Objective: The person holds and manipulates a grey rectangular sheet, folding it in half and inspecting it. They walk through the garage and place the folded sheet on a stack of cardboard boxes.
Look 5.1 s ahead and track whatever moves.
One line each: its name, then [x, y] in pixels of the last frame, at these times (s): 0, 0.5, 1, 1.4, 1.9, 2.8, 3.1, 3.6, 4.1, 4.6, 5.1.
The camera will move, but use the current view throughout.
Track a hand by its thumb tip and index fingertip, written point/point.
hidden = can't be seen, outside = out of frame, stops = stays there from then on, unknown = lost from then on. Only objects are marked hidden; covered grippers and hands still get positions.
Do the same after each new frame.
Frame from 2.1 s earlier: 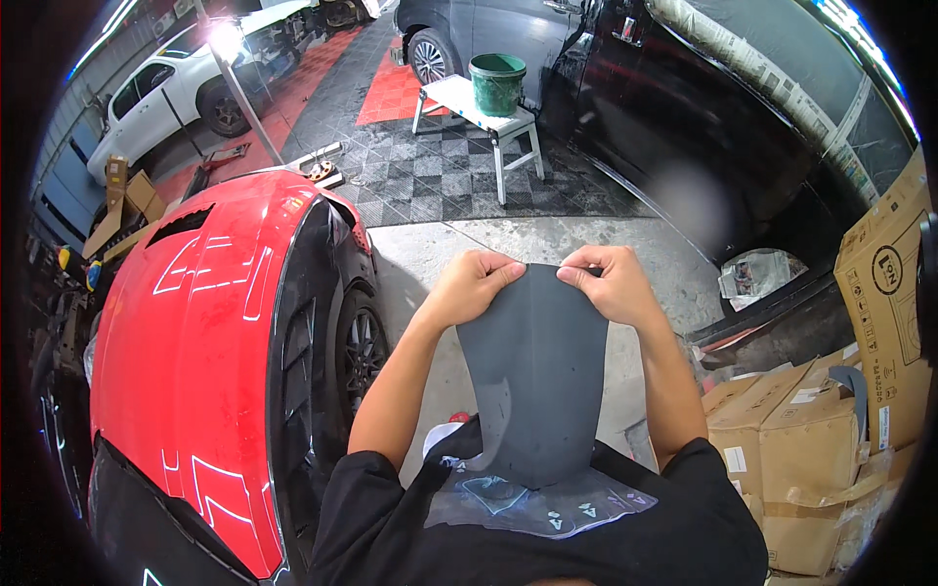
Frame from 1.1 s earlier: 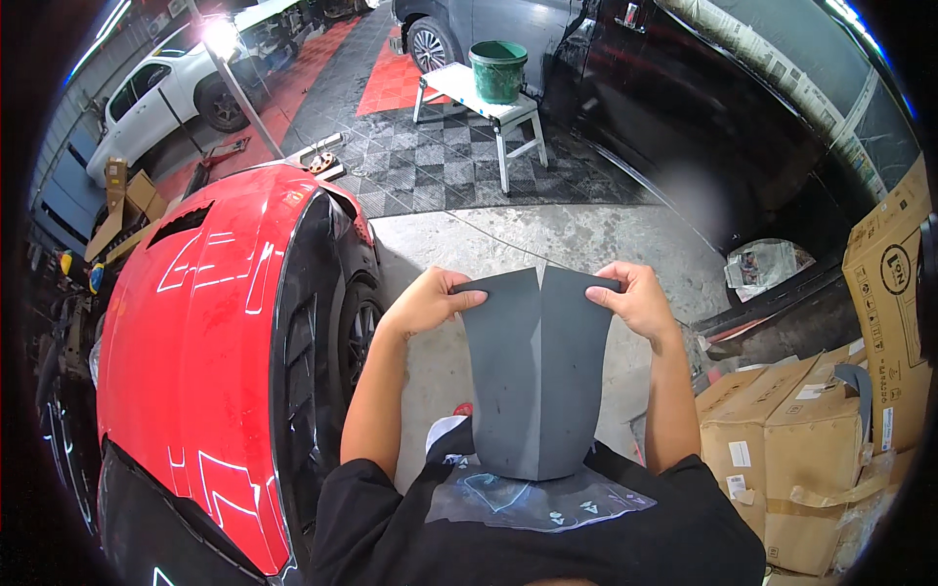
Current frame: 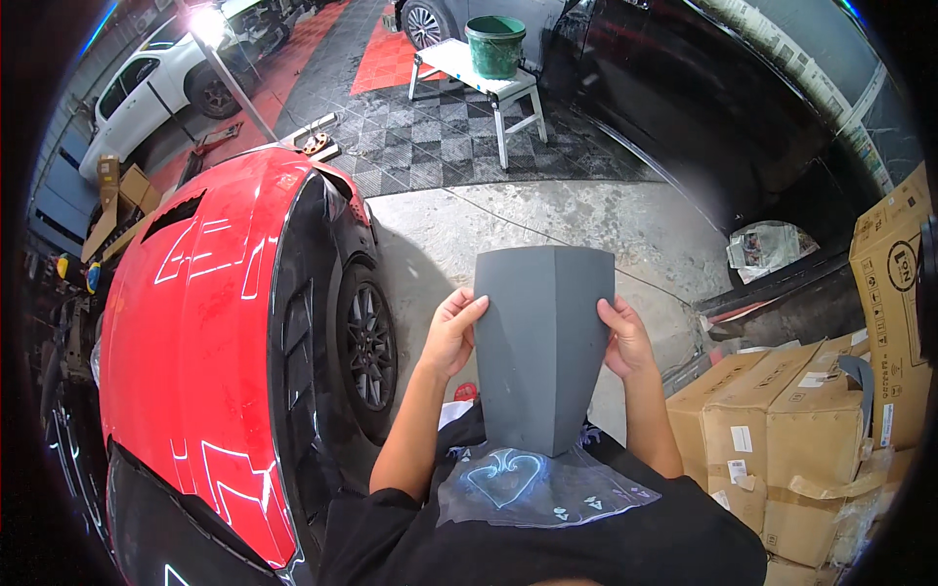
grey sandpaper sheet: [582, 349] [584, 363] [571, 374] [577, 358] [561, 365] [721, 330] [692, 339] [712, 408] [712, 444] [707, 459] [757, 413]
grey sandpaper sheet: [516, 349] [514, 360] [503, 370] [483, 366] [486, 357] [340, 346] [416, 310] [645, 339] [880, 374] [870, 401] [868, 392]
left hand: [483, 300]/[491, 298] [501, 327]/[508, 338] [492, 342]/[500, 349] [464, 352]/[474, 353] [481, 387]/[485, 380] [339, 361]/[344, 356] [414, 332]/[419, 324] [660, 329]/[665, 323] [882, 362]/[891, 355] [878, 381]/[883, 374] [743, 419]/[778, 396]
right hand: [600, 301]/[592, 288] [600, 322]/[598, 315] [589, 335]/[586, 334] [599, 329]/[597, 326] [588, 365]/[580, 356] [740, 318]/[735, 319] [706, 348]/[705, 343] [696, 440]/[702, 440] [689, 463]/[691, 468] [694, 465]/[695, 474] [765, 415]/[766, 409]

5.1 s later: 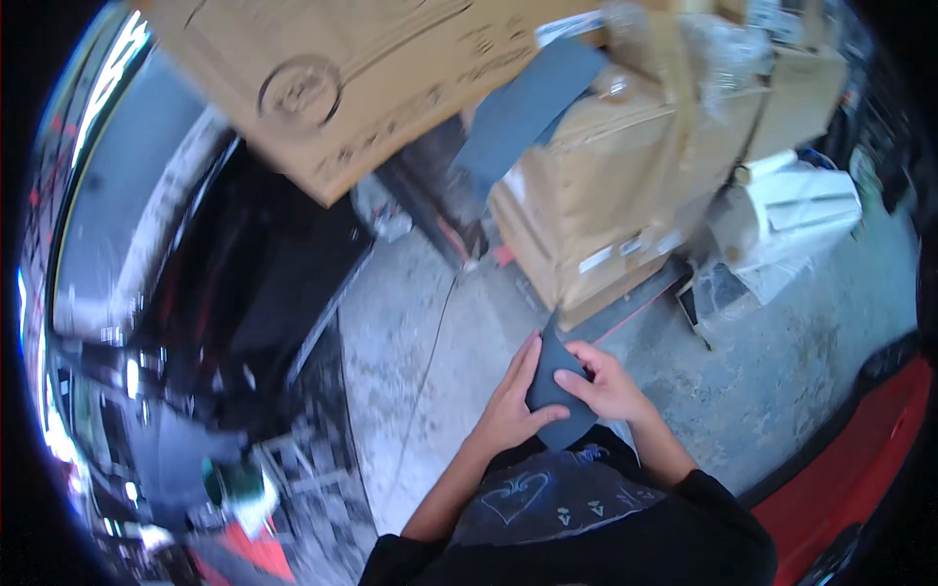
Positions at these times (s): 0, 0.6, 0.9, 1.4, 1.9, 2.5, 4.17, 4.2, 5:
grey sandpaper sheet: [557, 384] [458, 434] [422, 434] [452, 473] [485, 457] [500, 454] [493, 463] stops
left hand: [563, 404]/[535, 339] [451, 446]/[430, 441] [435, 458]/[432, 448] [417, 485]/[415, 474] [447, 472]/[437, 462] [456, 466]/[445, 456] [454, 473]/[458, 464] stops
right hand: [560, 374]/[554, 356] [482, 444]/[475, 422] [457, 478]/[435, 452] [454, 456]/[452, 433] [488, 440]/[489, 419] [502, 436]/[505, 414] unknown

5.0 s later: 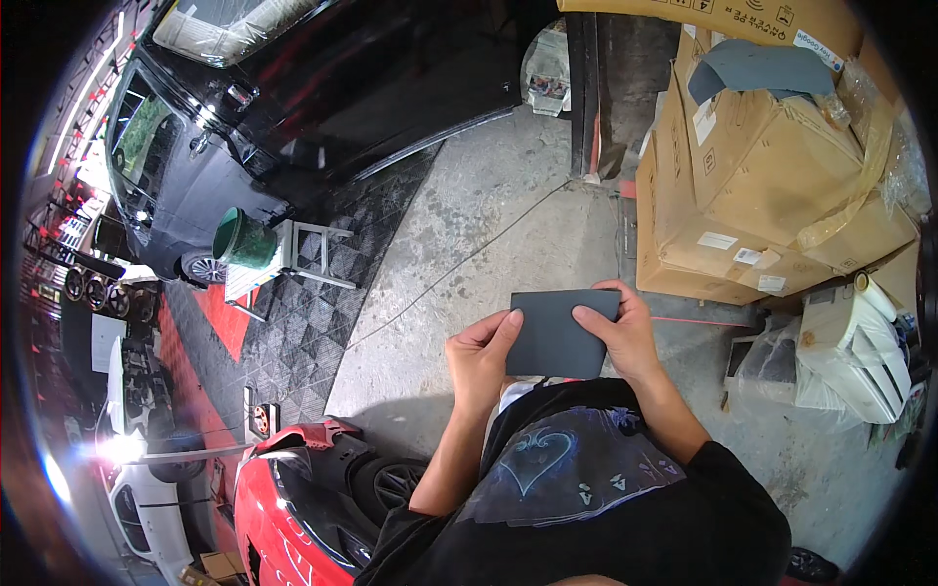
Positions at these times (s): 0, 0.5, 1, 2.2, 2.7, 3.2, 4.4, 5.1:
grey sandpaper sheet: [558, 333] [556, 332] [553, 332] [539, 333] [526, 334] [526, 325] [521, 327] [532, 309]
left hand: [515, 315]/[519, 313] [507, 316]/[512, 313] [511, 316]/[499, 304] [494, 315]/[485, 301] [477, 311]/[469, 298] [480, 309]/[473, 298] [470, 304]/[464, 292] [482, 298]/[475, 285]
right hand: [578, 310]/[588, 293] [587, 305]/[589, 298] [586, 305]/[585, 303] [589, 310]/[586, 306] [581, 308]/[578, 305] [586, 293]/[580, 295] [575, 313]/[578, 319] [582, 296]/[580, 307]

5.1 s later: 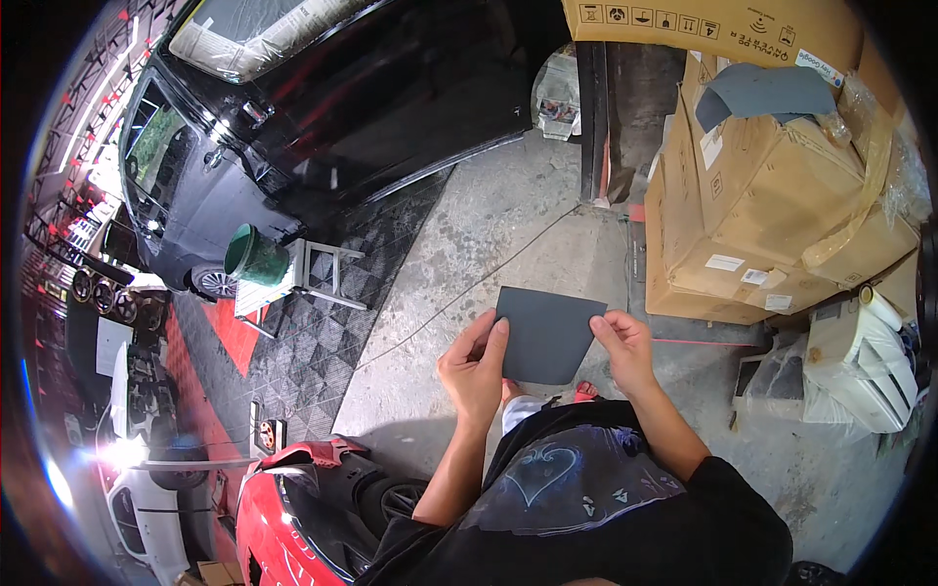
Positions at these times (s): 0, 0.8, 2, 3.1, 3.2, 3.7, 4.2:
grey sandpaper sheet: [547, 334] [548, 324] [538, 328] [534, 318] stops
left hand: [500, 324]/[492, 312] [502, 319]/[493, 305] [491, 325]/[482, 313] [484, 309]/[476, 295] [483, 308]/[475, 295] [487, 316]/[476, 301] [484, 318]/[471, 304]
right hand: [595, 321]/[592, 332] [596, 317]/[592, 328] [588, 322]/[583, 332] [579, 326]/[575, 335] [579, 324]/[575, 334] [570, 334]/[572, 353] [570, 331]/[569, 352]

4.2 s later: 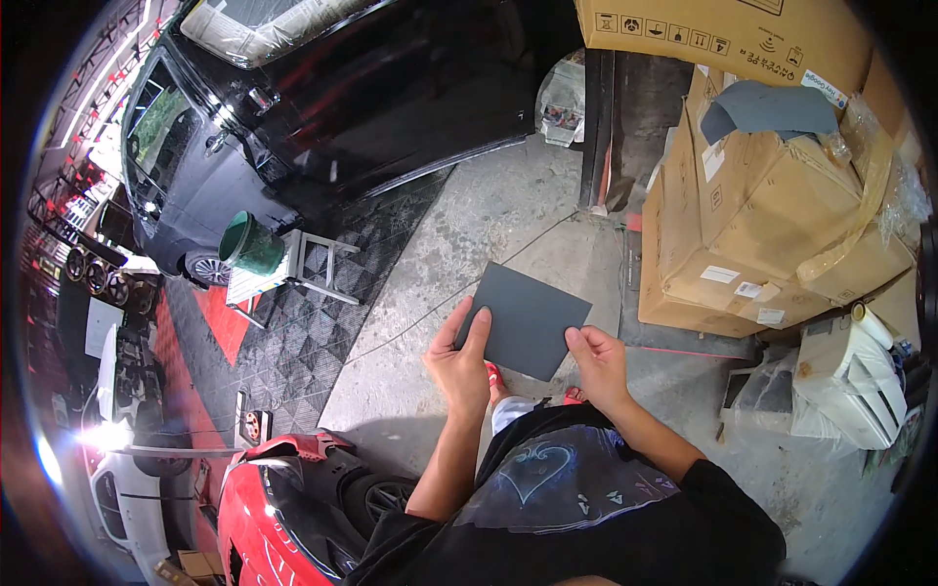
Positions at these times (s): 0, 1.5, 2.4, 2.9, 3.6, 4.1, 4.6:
grey sandpaper sheet: [528, 319] [525, 316] [537, 310] [541, 304] [556, 323] stops
left hand: [484, 314]/[472, 300] [493, 317]/[500, 311] [502, 311]/[513, 303] [519, 306]/[520, 298] [536, 330]/[541, 328] stops
right hand: [569, 332]/[566, 353] [565, 345]/[566, 362] [572, 342]/[579, 360] [576, 337]/[582, 354] [598, 329]/[612, 334] [603, 321]/[612, 336] [605, 323]/[611, 341]

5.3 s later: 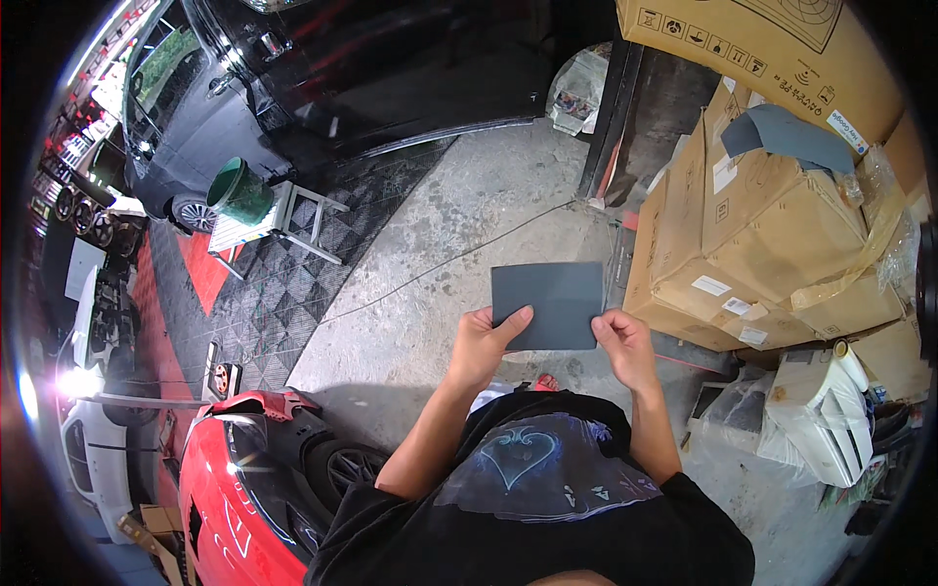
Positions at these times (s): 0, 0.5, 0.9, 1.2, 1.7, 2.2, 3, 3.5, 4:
grey sandpaper sheet: [547, 305] [553, 299] [556, 291] [559, 283] [557, 274] [551, 270] [549, 280] [564, 284] [557, 291]
left hand: [528, 310]/[537, 311] [538, 317]/[542, 311] [533, 305]/[539, 301] [535, 297]/[543, 297] [530, 293]/[539, 292] [531, 292]/[539, 287] [550, 318]/[553, 332] [559, 344]/[556, 363] [555, 349]/[549, 371]
right hand: [591, 324]/[595, 336] [597, 321]/[602, 334] [597, 319]/[601, 336] [598, 314]/[603, 334] [593, 314]/[592, 332] [586, 316]/[587, 331] [572, 333]/[564, 337] [578, 348]/[568, 352] [571, 350]/[561, 345]

